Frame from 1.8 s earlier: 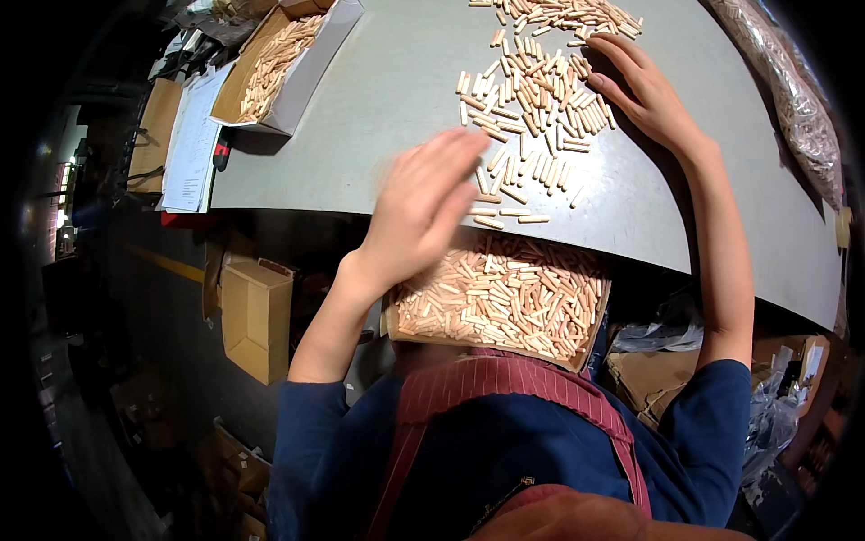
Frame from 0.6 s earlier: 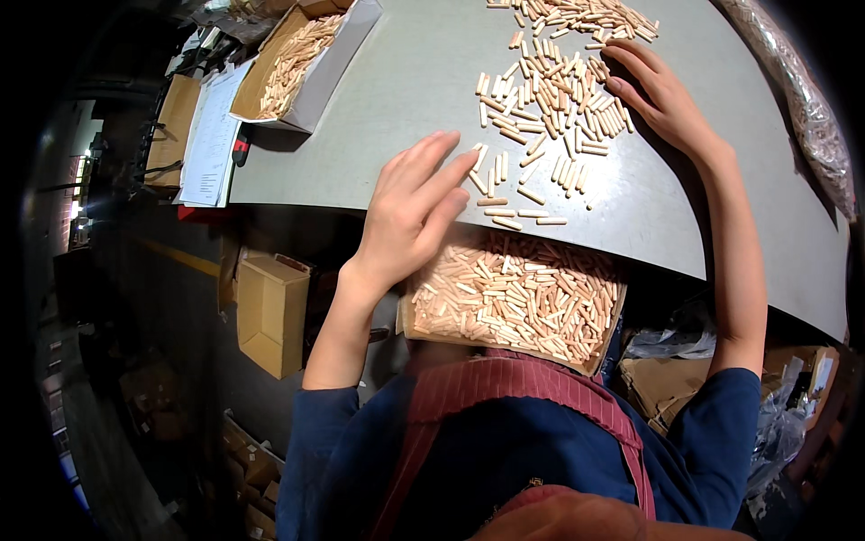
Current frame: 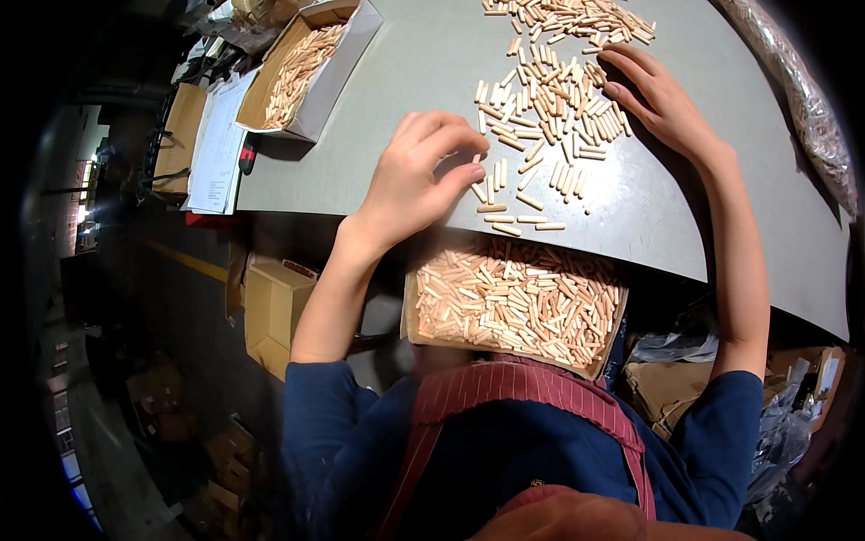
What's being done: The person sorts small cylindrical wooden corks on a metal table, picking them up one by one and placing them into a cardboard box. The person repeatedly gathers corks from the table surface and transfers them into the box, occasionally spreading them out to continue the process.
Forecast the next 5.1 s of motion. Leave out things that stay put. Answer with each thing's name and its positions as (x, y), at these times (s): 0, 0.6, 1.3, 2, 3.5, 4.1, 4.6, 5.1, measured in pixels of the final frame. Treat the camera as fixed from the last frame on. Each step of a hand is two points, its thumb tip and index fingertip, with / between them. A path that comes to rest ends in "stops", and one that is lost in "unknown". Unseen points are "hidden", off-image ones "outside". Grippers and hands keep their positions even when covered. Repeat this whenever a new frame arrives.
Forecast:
small bunch of wooden corks: (532, 192) (532, 192) (519, 226) (548, 253) hidden hidden hidden hidden
pile of small wooden corks: (554, 99) (554, 99) (554, 99) (554, 99) (525, 169) (543, 153) stops
left hand: (475, 168)/(479, 147) (296, 63)/(278, 37) (462, 250)/(497, 221) (540, 276)/(579, 230) (525, 215)/(500, 124) (536, 211)/(529, 128) (537, 231)/(547, 151) (551, 208)/(563, 138)
right hand: (610, 88)/(605, 53) (611, 87)/(609, 48) (611, 86)/(603, 50) (606, 90)/(604, 55) (539, 232)/(511, 131) (613, 70)/(611, 42) (597, 92)/(592, 57) (597, 92)/(590, 61)

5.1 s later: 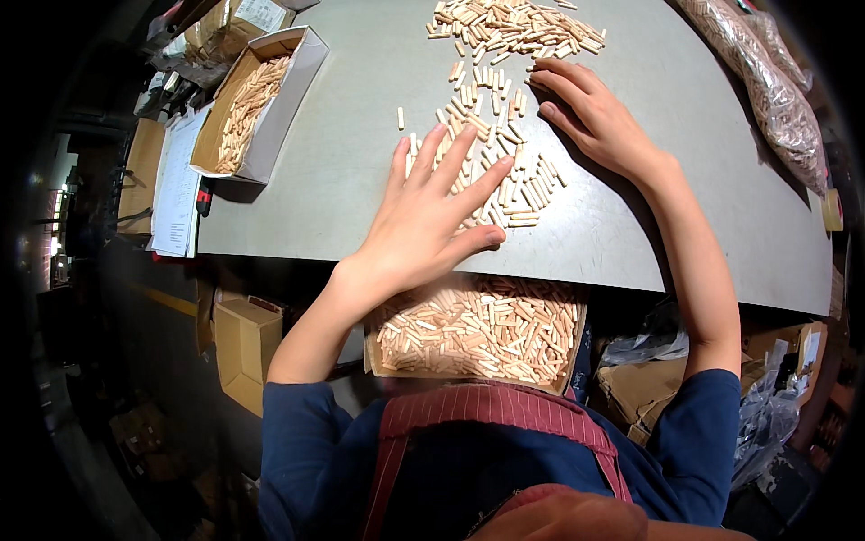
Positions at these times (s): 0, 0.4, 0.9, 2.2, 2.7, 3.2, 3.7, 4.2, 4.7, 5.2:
pile of small wooden corks: (489, 176) (503, 178) (503, 178) (498, 172) (500, 190) (499, 188) (496, 190) (499, 192) (499, 193) (507, 190)
left hand: (500, 234)/(509, 162) (476, 138)/(482, 118) (473, 125)/(471, 116) (439, 167)/(441, 112) (415, 212)/(437, 171) (387, 225)/(409, 203) (450, 226)/(451, 161) (461, 270)/(454, 182) (418, 237)/(412, 169) (444, 231)/(470, 193)

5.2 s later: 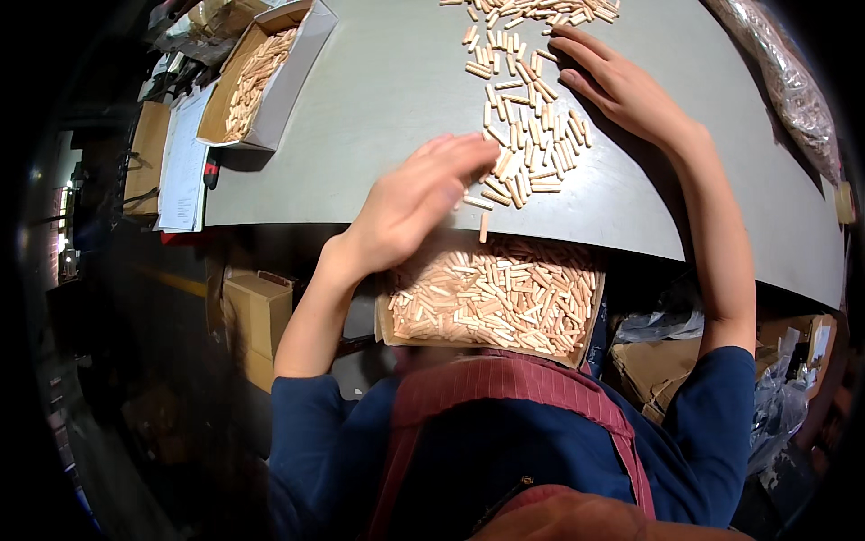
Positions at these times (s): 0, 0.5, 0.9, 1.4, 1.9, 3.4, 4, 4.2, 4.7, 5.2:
pile of small wooden corks: (524, 149) (539, 143) (530, 138) (516, 144) (510, 164) (522, 179) hidden hidden hidden hidden
heap of small wooden corks: (543, 8) (543, 8) (543, 8) (543, 8) (543, 8) (543, 8) hidden hidden hidden (518, 75)
left hand: (460, 188)/(487, 152) (466, 241)/(497, 232) (559, 244)/(577, 152) (481, 224)/(432, 113) (465, 103)/(463, 62) (552, 143)/(578, 130) (429, 112)/(479, 121) (448, 51)/(416, 19) outside (525, 65)/(526, 27)
right hand: (566, 75)/(554, 41) (563, 75)/(552, 43) (561, 73)/(551, 36) (532, 97)/(524, 45) (562, 58)/(547, 18) (562, 76)/(545, 50) (562, 67)/(548, 46) (560, 52)/(550, 11) (575, 37)/(576, 0) (540, 99)/(533, 35)

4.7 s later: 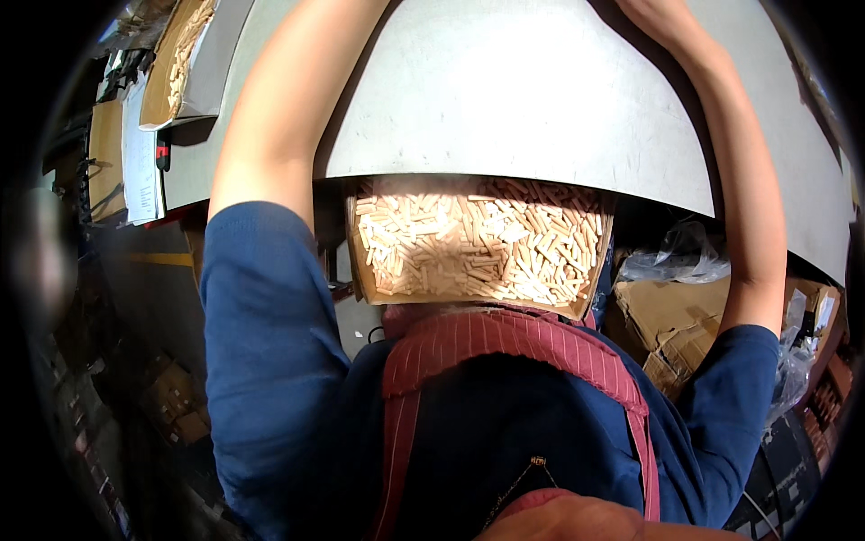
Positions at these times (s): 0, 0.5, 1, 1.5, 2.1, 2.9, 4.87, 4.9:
heap of small wooden corks: hidden outside (439, 11) (436, 16) (432, 21) (457, 73) (481, 63) (481, 63)
left hand: outside outside (420, 30)/outside outside outside (289, 49)/(322, 16) (493, 181)/(468, 67) (492, 181)/(467, 66)
right hand: outside (524, 11)/outside (504, 101)/outside (529, 18)/outside outside outside stops

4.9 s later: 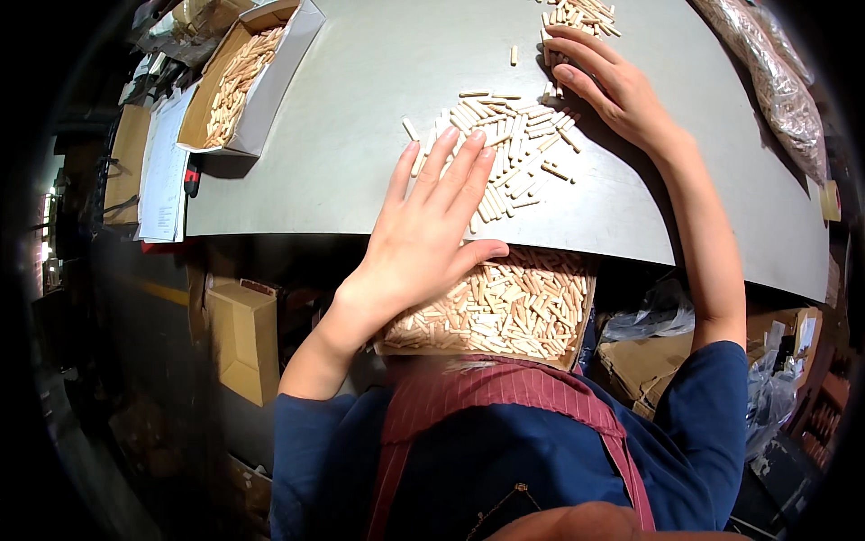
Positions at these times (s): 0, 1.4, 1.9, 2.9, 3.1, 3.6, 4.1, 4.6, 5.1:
heap of small wooden corks: (496, 149) (488, 153) (488, 155) (505, 149) (494, 150) (493, 147) (494, 144) (487, 158) (486, 165)
left hand: (499, 249)/(487, 151) (368, 135)/(372, 95) (468, 266)/(483, 206) (494, 246)/(468, 124) (520, 258)/(537, 183) (290, 132)/(287, 116) (534, 257)/(539, 153) (493, 296)/(501, 202) (351, 189)/(358, 131)
right hand: (562, 71)/(550, 43) (575, 62)/(560, 37) (576, 63)/(561, 38) (561, 62)/(548, 52) (569, 56)/(557, 36) (572, 63)/(559, 42) (578, 60)/(563, 34) (566, 65)/(555, 43) (568, 61)/(559, 42)

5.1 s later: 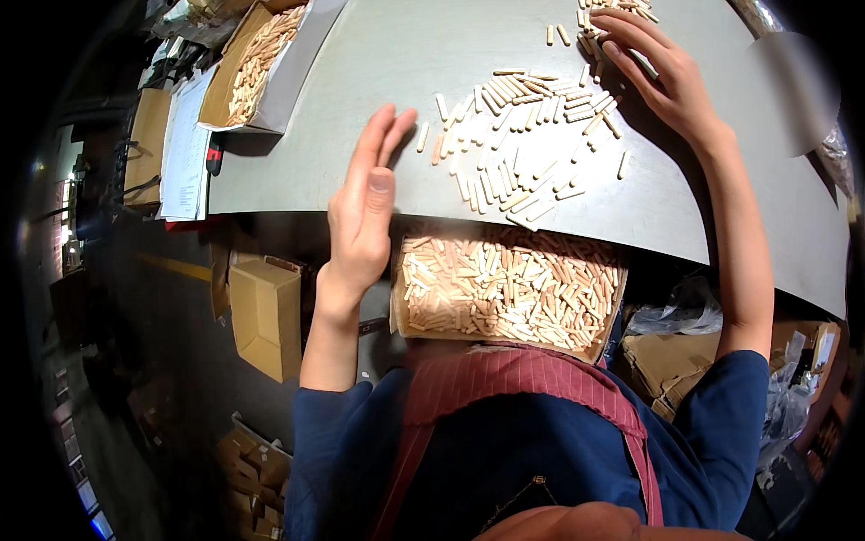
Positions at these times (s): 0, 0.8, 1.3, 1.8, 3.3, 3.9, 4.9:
heap of small wooden corks: (520, 146) (524, 139) (528, 126) (534, 119) (528, 161) (569, 184) (584, 148)
left hand: (378, 167)/(386, 108) (395, 176)/(432, 134) (512, 275)/(538, 197) (458, 123)/(444, 68) (459, 103)/(515, 86) (453, 229)/(525, 199) (517, 24)/(561, 41)
right hand: (604, 44)/(594, 24) (612, 53)/(594, 23) (608, 56)/(591, 27) (605, 52)/(589, 22) (601, 55)/(587, 24) (596, 61)/(586, 36) (612, 19)/(598, 17)

